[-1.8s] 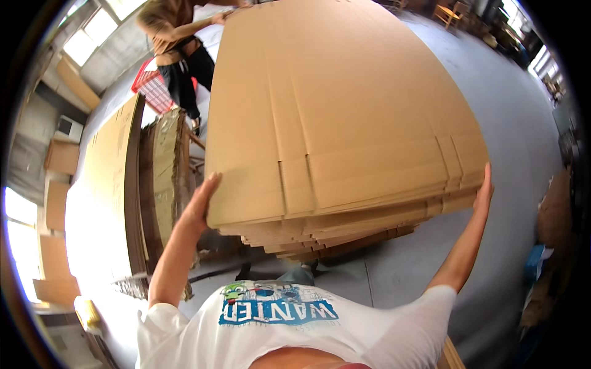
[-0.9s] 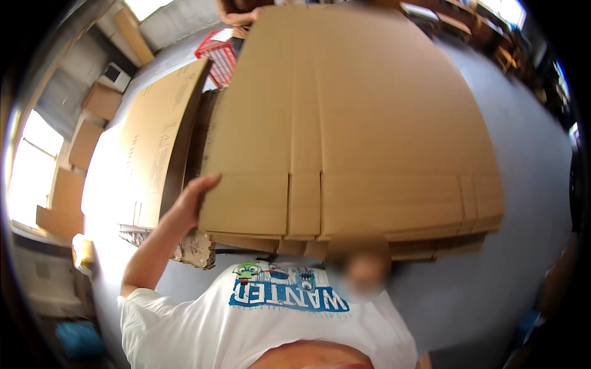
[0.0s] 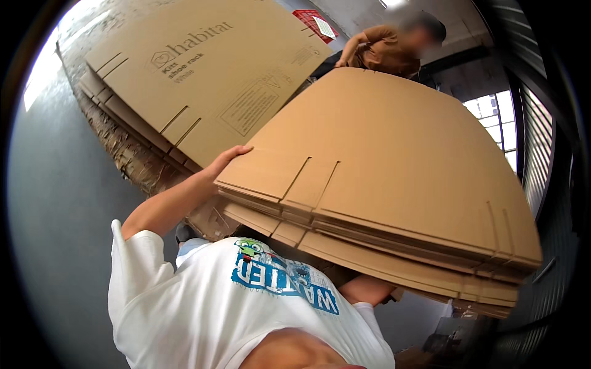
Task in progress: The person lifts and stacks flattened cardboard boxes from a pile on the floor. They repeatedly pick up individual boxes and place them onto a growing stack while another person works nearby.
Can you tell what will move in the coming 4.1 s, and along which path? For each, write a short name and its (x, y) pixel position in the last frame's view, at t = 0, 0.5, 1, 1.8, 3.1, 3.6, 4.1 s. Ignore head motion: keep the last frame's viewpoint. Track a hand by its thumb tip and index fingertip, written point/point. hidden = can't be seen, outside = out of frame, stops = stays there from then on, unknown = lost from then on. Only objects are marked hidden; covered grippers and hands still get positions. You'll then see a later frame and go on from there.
bundle of flattened cardboard boxes: (383, 166) (229, 72) (215, 55) (196, 31) (205, 33) (191, 35) (211, 38)
left hand: (248, 147)/(263, 161) (261, 195)/(278, 197) (210, 211)/(216, 210) (78, 41)/(81, 39) (89, 26)/(90, 27) (91, 26)/(94, 27) (89, 30)/(91, 31)
right hand: (394, 265)/(392, 249) (262, 85)/(272, 54) (244, 106)/(256, 83) (280, 153)/(266, 146) (271, 135)/(261, 134) (276, 137)/(267, 134) (274, 144)/(267, 142)

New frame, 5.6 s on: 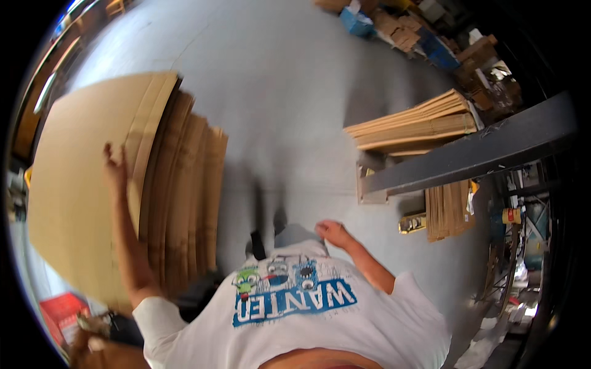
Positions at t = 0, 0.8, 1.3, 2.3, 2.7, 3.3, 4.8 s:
left hand: (120, 146)/(107, 142) (110, 115)/(100, 117) (92, 125)/(86, 141) (46, 142)/(45, 151) (48, 141)/(46, 147) (36, 171)/(35, 171) unknown
right hand: (317, 230)/(317, 227) (260, 53)/(259, 55) (229, 37)/(231, 39) (104, 57)/(107, 58) (63, 99)/(65, 98) (45, 169)/(46, 168) unknown

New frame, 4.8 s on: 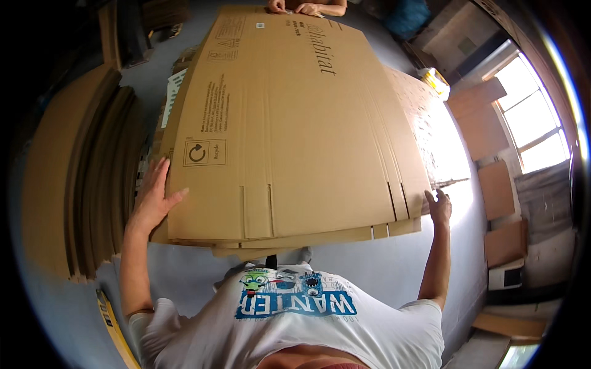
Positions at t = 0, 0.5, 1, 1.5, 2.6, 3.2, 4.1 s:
flattened printed cardboard box: (294, 120) (329, 118) (357, 129) (446, 133) (437, 140) stops
flattened printed cardboard box: hidden hidden hidden (343, 131) (323, 127) (312, 133) (318, 133)
left hand: (183, 192)/(167, 160) (159, 181)/(155, 196) (182, 180)/(174, 171) (428, 139)/(418, 134) (196, 199)/(170, 206) (191, 203)/(170, 205) (167, 189)/(159, 196)
right hand: (428, 193)/(436, 191) (428, 182)/(429, 189) (452, 186)/(444, 177) (472, 183)/(456, 173) (424, 184)/(425, 182) (422, 179)/(426, 184) (425, 178)/(422, 177)

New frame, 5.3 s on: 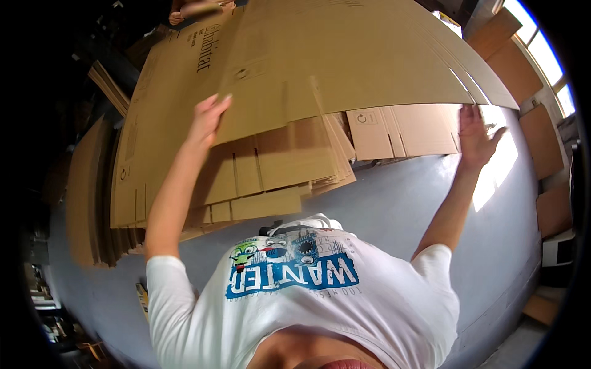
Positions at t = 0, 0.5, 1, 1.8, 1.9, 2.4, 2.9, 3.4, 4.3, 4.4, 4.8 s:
flattened printed cardboard box: (346, 55) (402, 81) (368, 74) (368, 74) (368, 74) (368, 74) (368, 74) (368, 74) hidden hidden hidden
flattened printed cardboard box: (166, 115) (166, 115) (208, 128) (165, 142) (164, 141) (171, 128) (170, 130) (304, 81) (384, 84) (376, 81) (336, 74)
flattened printed cardboard box: hidden hidden hidden hidden hidden hidden hidden (214, 127) (214, 127) (214, 127) (196, 129)
left hand: (227, 101)/(230, 98) (373, 123)/(370, 114) (122, 203)/(112, 208) (112, 202)/(111, 205) (111, 201)/(111, 204) (116, 196)/(116, 206) (114, 196)/(116, 206) (152, 144)/(157, 143) (169, 152)/(160, 144) (130, 193)/(122, 194) (121, 209)/(119, 212)
right hand: (498, 120)/(470, 97) (404, 133)/(402, 136) (363, 144)/(363, 140) (328, 120)/(323, 120) (327, 121)/(320, 120) (329, 133)/(320, 129) (325, 133)/(316, 122) (485, 108)/(466, 93) (397, 156)/(397, 163) (394, 153)/(392, 158) (322, 133)/(333, 129)

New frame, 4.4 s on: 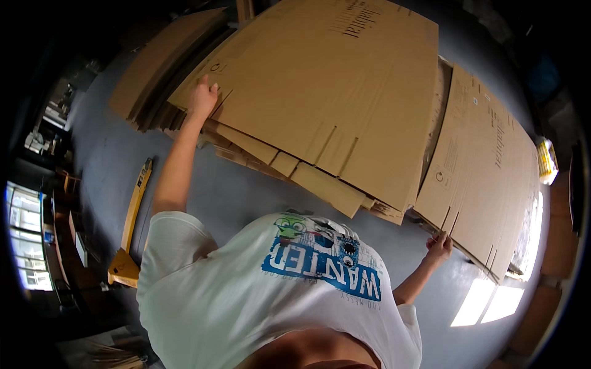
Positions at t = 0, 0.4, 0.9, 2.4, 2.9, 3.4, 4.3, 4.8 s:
flattened printed cardboard box: (480, 166) (466, 139) stops
flattened printed cardboard box: (328, 92) (314, 79) stops
left hand: (216, 85)/(208, 80) (196, 91)/(191, 91) (199, 76)/(194, 81) (199, 77)/(194, 81) stops
right hand: (445, 231)/(440, 234) (415, 171)/(424, 175) (423, 163)/(422, 167) (418, 163)/(420, 163) stops

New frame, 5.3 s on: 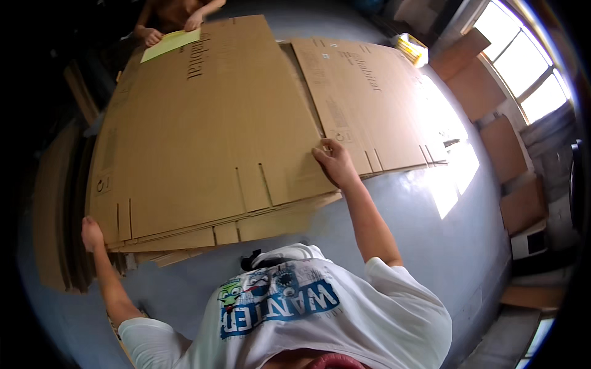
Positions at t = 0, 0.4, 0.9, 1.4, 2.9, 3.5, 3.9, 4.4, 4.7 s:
flattened printed cardboard box: (203, 129) (214, 117) (203, 127) stops
left hand: (87, 206)/(89, 204) (104, 189)/(104, 193) stops
right hand: (325, 154)/(332, 147) (339, 153)/(343, 149) (343, 153)/(346, 149) stops

